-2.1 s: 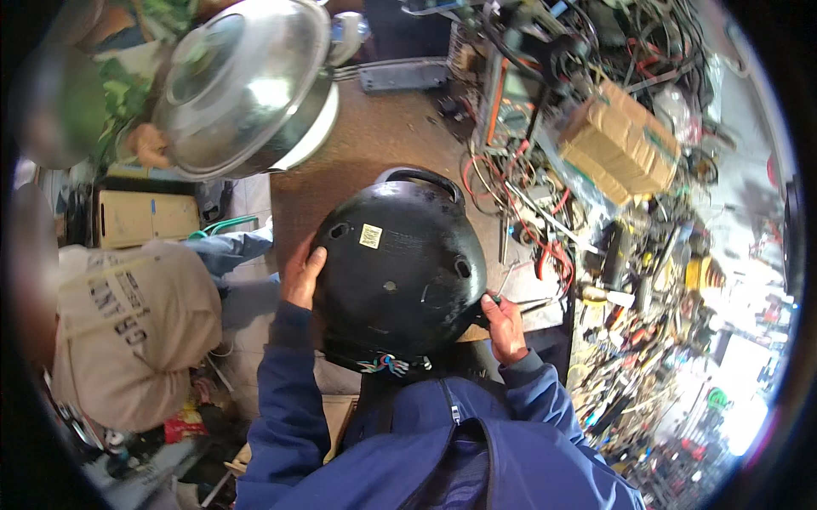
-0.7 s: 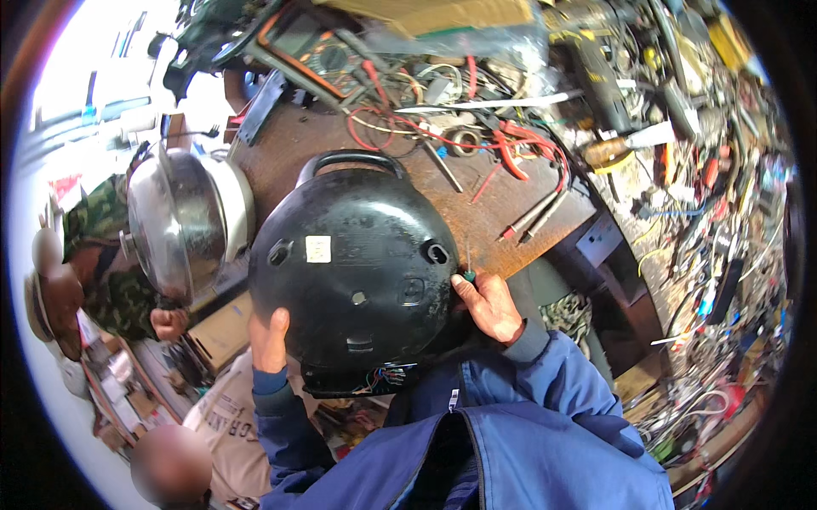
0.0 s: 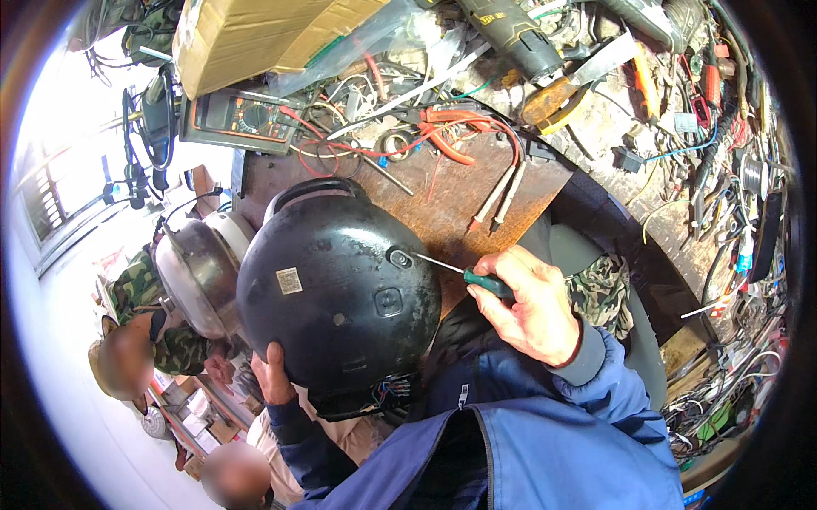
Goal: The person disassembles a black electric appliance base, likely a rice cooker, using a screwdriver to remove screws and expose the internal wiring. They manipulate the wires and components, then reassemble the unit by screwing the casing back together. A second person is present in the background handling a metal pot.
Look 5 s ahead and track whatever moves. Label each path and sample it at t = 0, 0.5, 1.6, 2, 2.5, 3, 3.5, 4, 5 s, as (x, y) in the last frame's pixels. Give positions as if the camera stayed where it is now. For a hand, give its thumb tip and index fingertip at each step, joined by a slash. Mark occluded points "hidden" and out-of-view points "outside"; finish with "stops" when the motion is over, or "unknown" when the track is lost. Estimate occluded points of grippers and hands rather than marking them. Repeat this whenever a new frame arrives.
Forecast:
black round electric cooker base: (338, 293) (364, 276) (353, 281) (338, 310) (330, 318) (331, 310) (333, 309) (337, 300) (351, 275)
green-handled screwdriver: (475, 278) (466, 258) (443, 256) (436, 270) (389, 273) (383, 275) (382, 271) (387, 254) (432, 254)
left hand: (271, 345)/(274, 326) (302, 313)/(312, 296) (319, 213)/(312, 204) (271, 257)/(264, 268) (267, 280)/(260, 287) (274, 271)/(264, 281) (275, 268)/(262, 277) (288, 231)/(274, 248) (292, 268)/(286, 263)
right hand: (477, 289)/(483, 271) (461, 269)/(464, 262) (426, 265)/(431, 265) (415, 285)/(430, 272) (396, 280)/(390, 268) (404, 283)/(390, 265) (401, 278)/(393, 264) (391, 269)/(398, 257) (400, 287)/(423, 238)

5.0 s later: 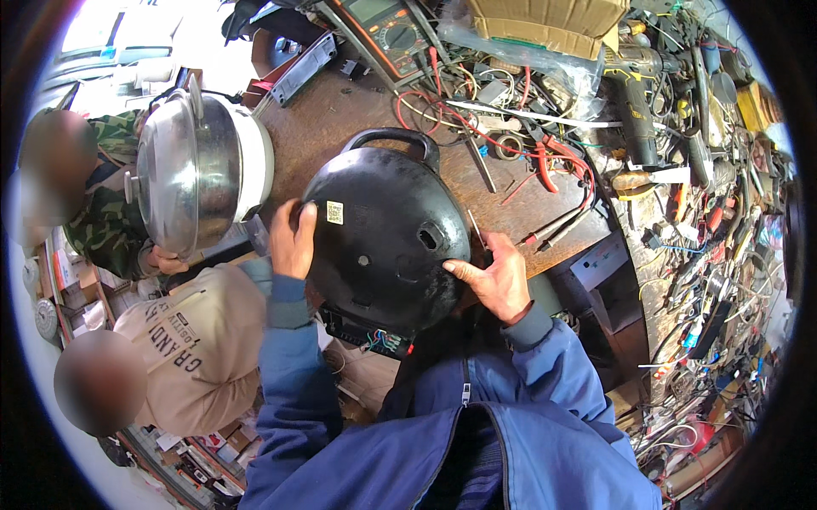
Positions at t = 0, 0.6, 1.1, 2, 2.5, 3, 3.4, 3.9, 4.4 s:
black round electric cooker base: (384, 240) (383, 243) (368, 247) (382, 216) stops
green-handled screwdriver: (485, 250) (494, 251) (491, 252) (480, 210) (475, 204) stops
black power cord: hidden hidden hidden hidden hidden (422, 328) (353, 346) (345, 309) (359, 332)
left hand: (311, 206)/(297, 198) (308, 253)/(299, 235) (296, 259)/(285, 238) (305, 232)/(309, 226) (382, 351)/(382, 343) (430, 328)/(433, 323) (345, 351)/(344, 349) (336, 311)/(335, 298) (360, 334)/(350, 318)
right hand: (446, 269)/(475, 234) (469, 260)/(475, 242) (465, 263)/(474, 242) (449, 219)/(461, 202) (453, 217)/(464, 199) (460, 211)/(471, 198) (459, 213)/(470, 199) (458, 214)/(467, 203) (456, 216)/(467, 205)

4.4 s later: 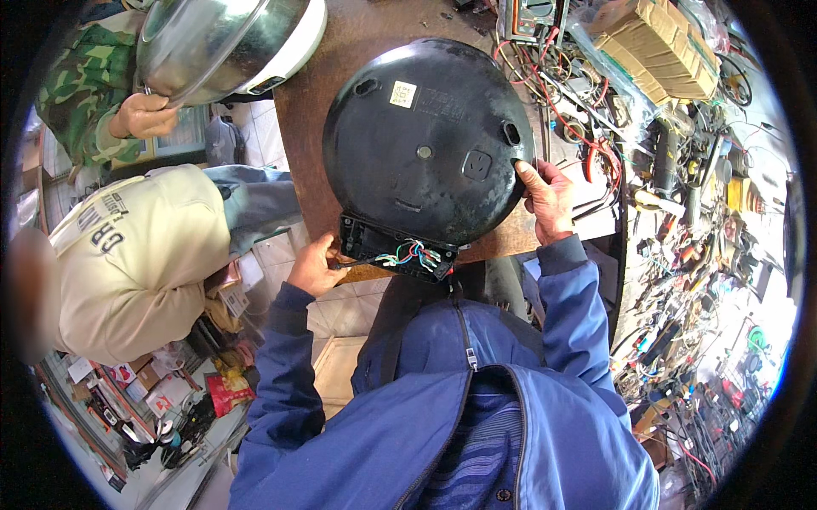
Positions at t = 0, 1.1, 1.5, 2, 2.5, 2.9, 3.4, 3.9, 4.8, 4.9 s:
black round electric cooker base: (428, 144) (428, 145) (428, 145) (431, 148) (436, 142) (470, 142) (534, 147) (425, 148) (442, 142) (444, 142)
green-handled screwdriver: (535, 163) (530, 243) (531, 230) (540, 194) (545, 185) (524, 188) (528, 193) (547, 201) (518, 191) (522, 191)
black power cord: (345, 264) (365, 273) (361, 265) hidden hidden hidden hidden hidden hidden hidden
left hand: (345, 266)/(339, 245) (366, 281)/(362, 276) (343, 267)/(343, 261) (360, 156)/(350, 147) (359, 136)/(352, 129) (342, 153)/(326, 134) (400, 149)/(340, 119) (329, 140)/(313, 122) (325, 120)/(326, 107) (330, 110)/(327, 96)
right hand: (519, 166)/(520, 162) (527, 232)/(519, 236) (520, 234)/(522, 219) (533, 196)/(532, 186) (534, 183)/(528, 173) (517, 190)/(517, 176) (529, 191)/(522, 175) (550, 199)/(541, 197) (512, 189)/(509, 180) (515, 187)/(512, 178)

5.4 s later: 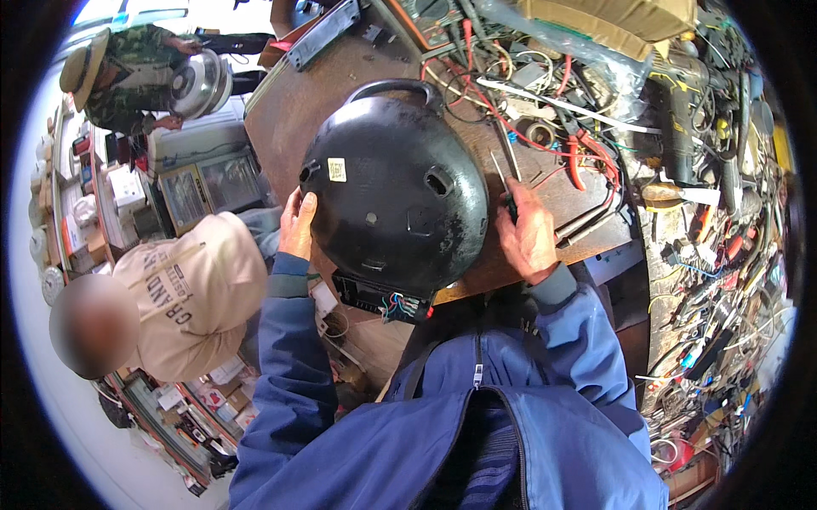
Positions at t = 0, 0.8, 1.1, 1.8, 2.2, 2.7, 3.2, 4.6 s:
black round electric cooker base: (394, 198) (379, 212) (395, 208) (389, 227) stops
red rocker switch with wires: (421, 311) (421, 311) (421, 311) (427, 305) (425, 303) (395, 310) (363, 298) (404, 302)
left hand: (311, 196)/(313, 183) (321, 261)/(306, 218) (336, 317)/(323, 301) (428, 293)/(406, 306) (424, 292)/(410, 305) (403, 302)/(384, 308) (361, 304)/(355, 287) (380, 314)/(382, 295)
right hand: (507, 209)/(507, 180) (514, 206)/(517, 173) (518, 212)/(512, 194) (465, 264)/(464, 254) (465, 270)/(464, 261) (465, 275)/(464, 265) (466, 276)/(465, 268) (401, 306)/(395, 281)

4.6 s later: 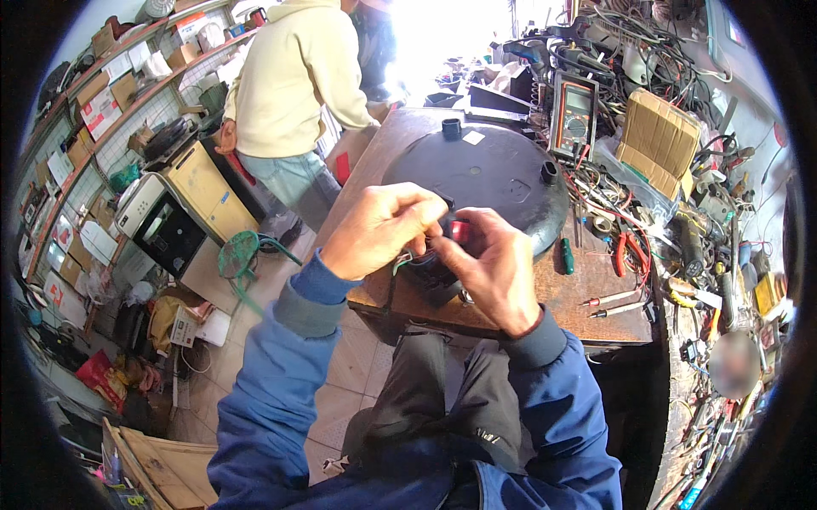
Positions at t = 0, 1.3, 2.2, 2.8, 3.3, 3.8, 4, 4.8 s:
red rocker switch with wires: (457, 231) (455, 285) (459, 288) (470, 248) (471, 233) (455, 214) (446, 208) (408, 238)
left hand: (434, 208)/(436, 213) (392, 221)/(394, 210) (408, 283)/(412, 259) (406, 274)/(408, 249) (447, 248)/(445, 227) (448, 242)/(438, 219) (445, 247)/(434, 209) (415, 231)/(406, 223)
right hand: (439, 243)/(457, 216) (438, 304)/(468, 282) (449, 304)/(473, 284) (476, 250)/(484, 255) (482, 218)/(483, 250) (470, 236)/(473, 208) (465, 221)/(463, 206) (479, 221)/(477, 213)

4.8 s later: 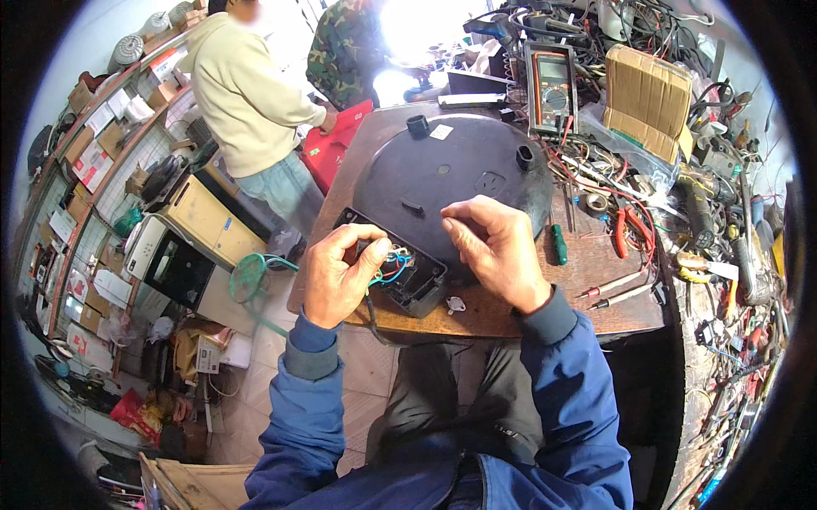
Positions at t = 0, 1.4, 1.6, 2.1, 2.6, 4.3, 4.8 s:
red rocker switch with wires: (378, 254) (371, 242) (365, 238) (364, 241) (356, 251) (362, 241) (359, 241)
left hand: (384, 246)/(377, 237) (402, 244)/(403, 245) (381, 238)/(385, 241) (377, 236)/(378, 230) (370, 268)/(386, 236) (359, 236)/(377, 223) (357, 231)/(376, 225)
right hand: (448, 226)/(445, 218) (447, 298)/(446, 272) (447, 296)/(448, 268) (449, 296)/(450, 268) (452, 295)/(452, 270) stops

